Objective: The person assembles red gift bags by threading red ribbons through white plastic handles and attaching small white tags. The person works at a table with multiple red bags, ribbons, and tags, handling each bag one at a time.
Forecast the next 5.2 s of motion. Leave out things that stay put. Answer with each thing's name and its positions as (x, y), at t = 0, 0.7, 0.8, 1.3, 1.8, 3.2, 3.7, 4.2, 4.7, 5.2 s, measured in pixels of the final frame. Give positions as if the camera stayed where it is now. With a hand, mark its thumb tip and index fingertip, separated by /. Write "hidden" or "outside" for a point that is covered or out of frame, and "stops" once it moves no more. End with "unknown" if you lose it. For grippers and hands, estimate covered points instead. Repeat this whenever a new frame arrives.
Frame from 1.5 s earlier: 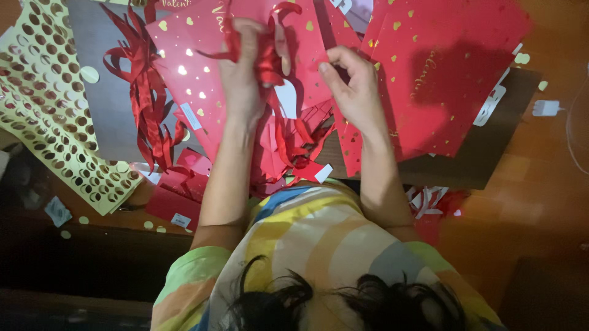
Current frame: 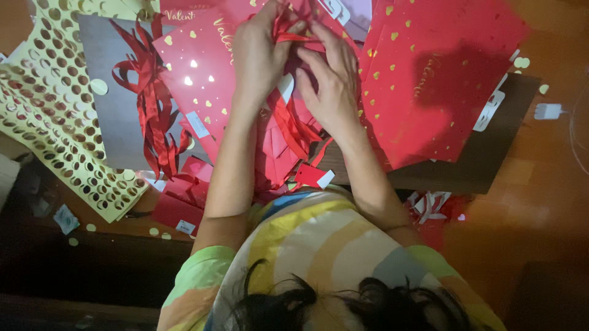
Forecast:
bunch of red ribbons: (287, 39) (276, 65) (270, 63) (274, 59) (267, 53) (274, 38) (245, 46) (221, 56) (241, 54) (253, 57)
red Valentine gift bag: (235, 69) (230, 63) (230, 64) (234, 64) (232, 61) (248, 59) (361, 24) (439, 65) stops
red Valentine gift bag: hidden hidden hidden hidden hidden hidden (257, 89) (257, 89) (257, 89) (276, 45)
left hand: (299, 26)/(289, 12) (278, 64)/(279, 59) (265, 54)/(274, 42) (267, 45)/(277, 34) (250, 25)/(267, 29) (270, 25)/(278, 20) (244, 29)/(241, 35) (215, 40)/(212, 45) (247, 44)/(244, 44) (255, 44)/(257, 49)
right hand: (301, 72)/(303, 51) (313, 57)/(303, 36) (311, 59)/(299, 38) (304, 49)/(300, 39) (304, 51)/(299, 44) (321, 27)/(319, 24) (426, 44)/(426, 59) (529, 28)/outside (331, 45)/(346, 4) (297, 86)/(295, 76)

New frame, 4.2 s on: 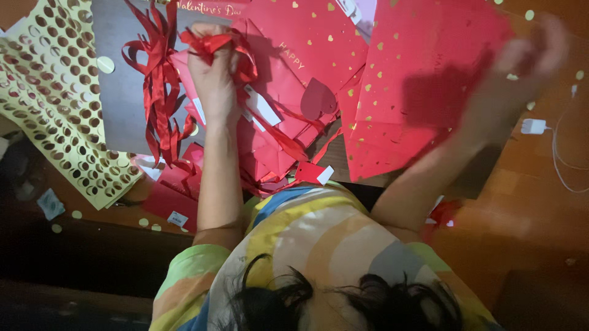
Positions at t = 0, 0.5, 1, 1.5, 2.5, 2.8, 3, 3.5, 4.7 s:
bunch of red ribbons: (230, 51) (250, 50) (260, 55) (262, 55) (303, 89) (298, 79) (270, 82) (154, 34) (173, 75)
red Valentine gift bag: (276, 74) (276, 74) (289, 42) (288, 47) (442, 69) (426, 121) stops
left hand: (225, 34)/(221, 39) (257, 40)/(254, 41) (263, 43)/(265, 47) (281, 49)/(264, 54) (309, 95)/(304, 82) (307, 85)/(303, 63) (276, 76)/(280, 60) (168, 34)/(134, 1) (332, 87)/(317, 39)
right hand: (521, 48)/(547, 20) (336, 50)/(354, 12) (303, 85)/(303, 75) (301, 95)/(300, 79) (568, 90)/(578, 67) (401, 60)/(399, 47) (308, 79)/(306, 53) (312, 74)/(313, 51) (335, 47)/(343, 19)

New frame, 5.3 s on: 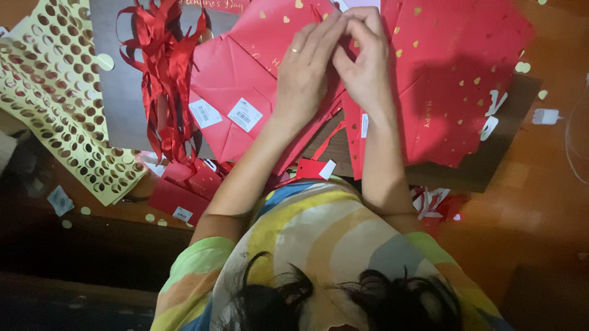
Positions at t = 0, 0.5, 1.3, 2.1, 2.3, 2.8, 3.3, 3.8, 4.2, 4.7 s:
left hand: (324, 59)/(335, 22) (322, 47)/(319, 43) (338, 54)/(336, 37) (334, 70)/(316, 55) (334, 59)/(331, 37) (326, 52)/(320, 32) (320, 61)/(321, 44) (326, 60)/(321, 46) (335, 66)/(322, 45) (337, 63)/(327, 47)
right hand: (333, 44)/(339, 33) (333, 46)/(334, 32) (345, 49)/(343, 28) (343, 58)/(331, 54) (353, 54)/(343, 45) (348, 42)/(346, 39) (357, 45)/(358, 41) (346, 47)/(349, 41) (346, 50)/(344, 44) (350, 50)/(347, 37)

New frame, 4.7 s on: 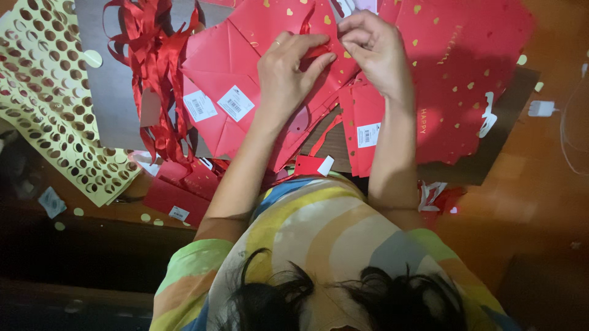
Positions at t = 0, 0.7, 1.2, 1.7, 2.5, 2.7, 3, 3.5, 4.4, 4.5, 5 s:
red Valentine gift bag: (271, 51) (275, 51) (279, 54) (282, 50) (293, 57) (295, 58) (296, 65) (298, 63) (296, 52) (295, 52) (302, 56)
left hand: (333, 56)/(323, 39) (288, 27)/(290, 27) (304, 19)/(299, 18) (287, 9)/(290, 8) (320, 30)/(318, 26) (320, 33)/(318, 27) (313, 34)/(312, 35) (323, 38)/(318, 31) (320, 34)/(316, 28) (320, 35)/(317, 30) (325, 42)/(322, 31)
right hand: (346, 42)/(343, 29) (334, 35)/(335, 17) (336, 33)/(337, 31) (335, 34)/(338, 27) (344, 62)/(338, 53) (348, 55)/(345, 36) (330, 49)/(326, 20) (338, 37)/(340, 30) (336, 33)/(338, 27) (335, 33)/(338, 27) (347, 38)/(344, 31)

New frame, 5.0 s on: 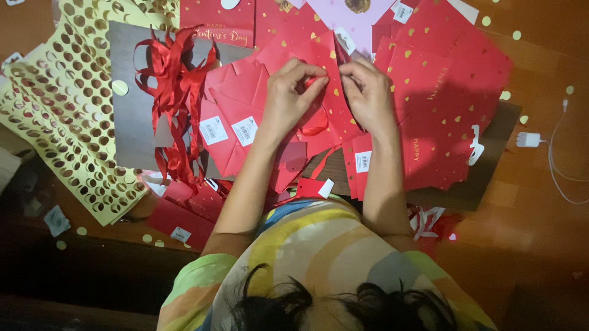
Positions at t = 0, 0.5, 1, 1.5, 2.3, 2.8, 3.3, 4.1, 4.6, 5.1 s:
red Valentine gift bag: (304, 92) (305, 91) (306, 91) (303, 89) (304, 89) (304, 76) (286, 73) (277, 80) (271, 77) (268, 92)
red ribbon handle: hidden hidden hidden hidden hidden hidden (344, 66) (331, 74) (326, 74) (264, 66)
left hand: (325, 81)/(322, 72) (328, 83)/(324, 71) (330, 84)/(327, 69) (328, 82)/(325, 70) (328, 81)/(326, 69) (255, 70)/(278, 74) (297, 94)/(306, 88) (322, 87)/(340, 70) (328, 81)/(328, 72) (270, 50)/(269, 45)
right hand: (345, 78)/(341, 72) (340, 75)/(336, 74) (339, 74)/(331, 73) (340, 74)/(334, 74) (349, 63)/(337, 67) (367, 68)/(375, 56) (353, 95)/(350, 95) (340, 90)/(351, 78) (331, 88)/(339, 76) (329, 89)/(329, 83)

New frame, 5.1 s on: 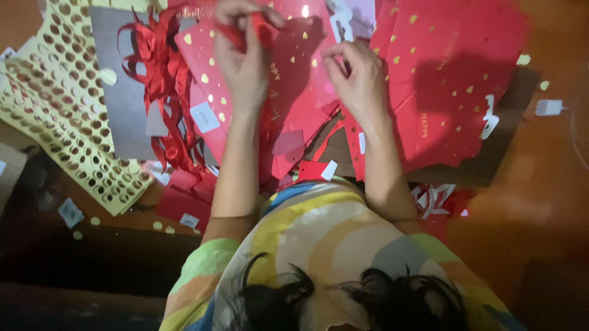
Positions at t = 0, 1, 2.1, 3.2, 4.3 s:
red Valentine gift bag: (262, 66) (262, 68) (262, 82) (261, 85) (264, 86)
red ribbon handle: (253, 35) (257, 43) (272, 30) (297, 63) (293, 81)
left hand: (258, 15)/(256, 10) (272, 27)/(269, 28) (294, 11)/(286, 22) (318, 36)/(311, 34) (289, 21)/(296, 15)
right hand: (329, 58)/(328, 51) (349, 46)/(343, 37) (327, 37)/(322, 31) (328, 43)/(331, 22) (315, 50)/(314, 44)

